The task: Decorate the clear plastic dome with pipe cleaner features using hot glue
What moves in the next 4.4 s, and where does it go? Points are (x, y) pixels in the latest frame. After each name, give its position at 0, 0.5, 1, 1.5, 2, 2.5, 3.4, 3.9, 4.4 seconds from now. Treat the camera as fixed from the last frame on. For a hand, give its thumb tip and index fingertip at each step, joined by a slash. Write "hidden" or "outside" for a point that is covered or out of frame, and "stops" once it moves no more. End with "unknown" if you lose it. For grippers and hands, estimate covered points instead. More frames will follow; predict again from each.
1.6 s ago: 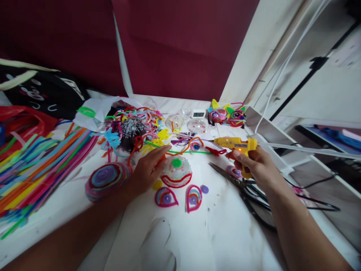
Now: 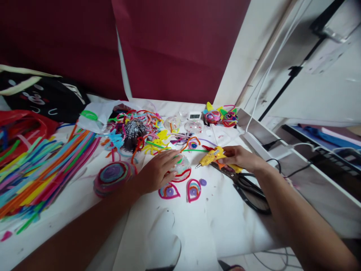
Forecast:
yellow hot glue gun: (217, 157) (216, 161) (215, 161) (215, 165) (213, 172) (237, 174) stops
clear plastic dome with red pipe cleaner mouth: (178, 167) (179, 168) (179, 167) (178, 168) (177, 166) (177, 166) (180, 162) (180, 158) (185, 153)
green pipe cleaner disc: (179, 161) hidden hidden hidden (177, 159) (177, 159) (181, 162) (178, 161) (187, 157)
left hand: (175, 171)/(184, 159) (179, 177)/(187, 161) (178, 177)/(188, 161) (178, 175)/(187, 157) (171, 171)/(176, 152) (177, 180)/(178, 154) (177, 174)/(177, 145) (178, 171)/(173, 141) (168, 156)/(169, 140)
right hand: (218, 163)/(216, 158) (217, 169)/(214, 162) (216, 169)/(214, 160) (217, 168)/(217, 161) (207, 166)/(203, 162) (206, 169)/(200, 165) (186, 165)/(190, 149) (194, 155)/(194, 155) (202, 152)/(198, 148)

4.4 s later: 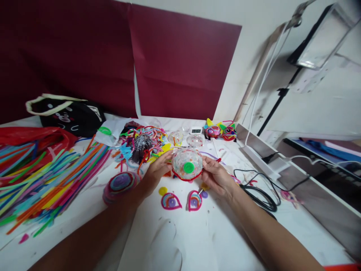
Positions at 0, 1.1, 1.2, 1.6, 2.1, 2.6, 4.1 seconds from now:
clear plastic dome with red pipe cleaner mouth: (187, 164) (186, 168) (186, 168) (183, 166) (178, 160) (169, 152) (121, 121)
green pipe cleaner disc: (188, 167) (186, 170) (186, 170) (183, 166) (177, 159) (168, 149) (117, 113)
left hand: (172, 166)/(173, 152) (174, 164)/(175, 164) (174, 164)/(175, 164) (172, 162)/(172, 161) (165, 158)/(168, 156) (156, 153)/(159, 150) (102, 124)/(103, 122)
right hand: (202, 162)/(198, 159) (200, 164)/(197, 162) (200, 164)/(197, 162) (198, 166)/(196, 160) (194, 170)/(194, 162) (184, 186)/(182, 184) (175, 253)/(170, 244)

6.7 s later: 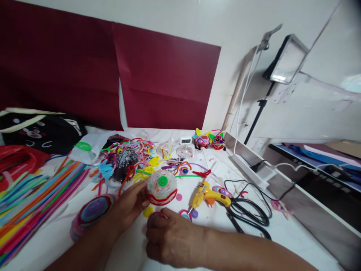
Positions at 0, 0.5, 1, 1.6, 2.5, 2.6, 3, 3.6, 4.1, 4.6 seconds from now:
clear plastic dome with red pipe cleaner mouth: (162, 187) (156, 183) (156, 184) (164, 189) (167, 187) (167, 188) (168, 197) (168, 201) stops
green pipe cleaner disc: (162, 181) (157, 176) (157, 177) (165, 181) (168, 180) (169, 181) (171, 189) (171, 196) (167, 198) (167, 198)
pink teardrop pipe cleaner eye: (154, 219) (158, 206) (163, 213) (163, 213) (163, 213) (163, 213) (163, 213) hidden hidden hidden
left hand: (149, 183)/(151, 182) (143, 180)/(145, 180) (142, 181)/(143, 180) (151, 183)/(153, 183) (154, 181)/(154, 183) (155, 182)/(155, 185) (158, 187)/(157, 191) (157, 192)/(159, 192) (156, 193)/(159, 192) (158, 192)/(161, 190)
right hand: (150, 250)/(155, 249) (156, 233)/(159, 230) (192, 221)/(190, 221) (206, 202)/(200, 196) outside outside outside (180, 213)/(180, 191) (173, 227)/(178, 188) (172, 225)/(177, 188)

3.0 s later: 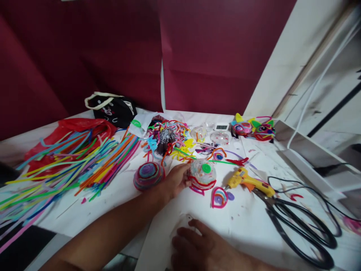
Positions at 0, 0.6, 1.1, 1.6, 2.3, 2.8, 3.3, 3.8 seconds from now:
clear plastic dome with red pipe cleaner mouth: (202, 174) (204, 177) (204, 178) (205, 179) (202, 185) (198, 188) (196, 198) (195, 197)
green pipe cleaner disc: (206, 168) (207, 174) (204, 174) (204, 174) (201, 183) (197, 184) (192, 191) (192, 190)
left hand: (194, 164)/(193, 167) (193, 167)/(195, 168) (193, 168)/(195, 167) (197, 167)/(198, 166) (201, 183)/(195, 173) (198, 207)/(200, 168) (187, 221)/(203, 181) (190, 216)/(202, 186)
right hand: (174, 262)/(179, 258) (216, 190)/(218, 171) (209, 199)/(217, 167) (208, 197)/(216, 167) (203, 203)/(212, 172) (199, 208)/(209, 175) (195, 216)/(204, 180) (216, 201)/(217, 181)

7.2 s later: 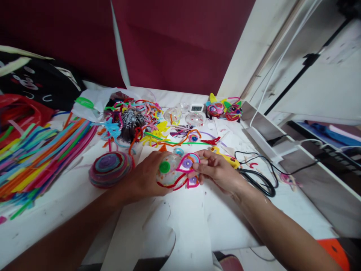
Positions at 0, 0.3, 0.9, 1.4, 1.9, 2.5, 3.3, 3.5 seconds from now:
clear plastic dome with red pipe cleaner mouth: (171, 172) (172, 171) (171, 170) (171, 169) (171, 175) (175, 180) stops
pink teardrop pipe cleaner eye: (188, 163) (187, 162) (186, 163) (186, 162) (202, 150) (214, 152) (221, 151) (223, 151)
pink teardrop pipe cleaner eye: (193, 181) (193, 181) (193, 181) (193, 181) (193, 181) (193, 181) (196, 178) (195, 164)
left hand: (169, 187)/(174, 156) (170, 186)/(173, 154) (169, 183)/(174, 153) (168, 183)/(174, 153) (167, 190)/(172, 159) (192, 176)/(192, 171) (192, 172)/(195, 167) (192, 160)/(193, 152)
right hand: (191, 168)/(193, 160) (192, 163)/(193, 160) (193, 159)/(196, 160) (194, 158)/(196, 158) (211, 147)/(212, 146) (223, 151)/(223, 148) (231, 149)/(230, 146) (232, 149)/(231, 145)

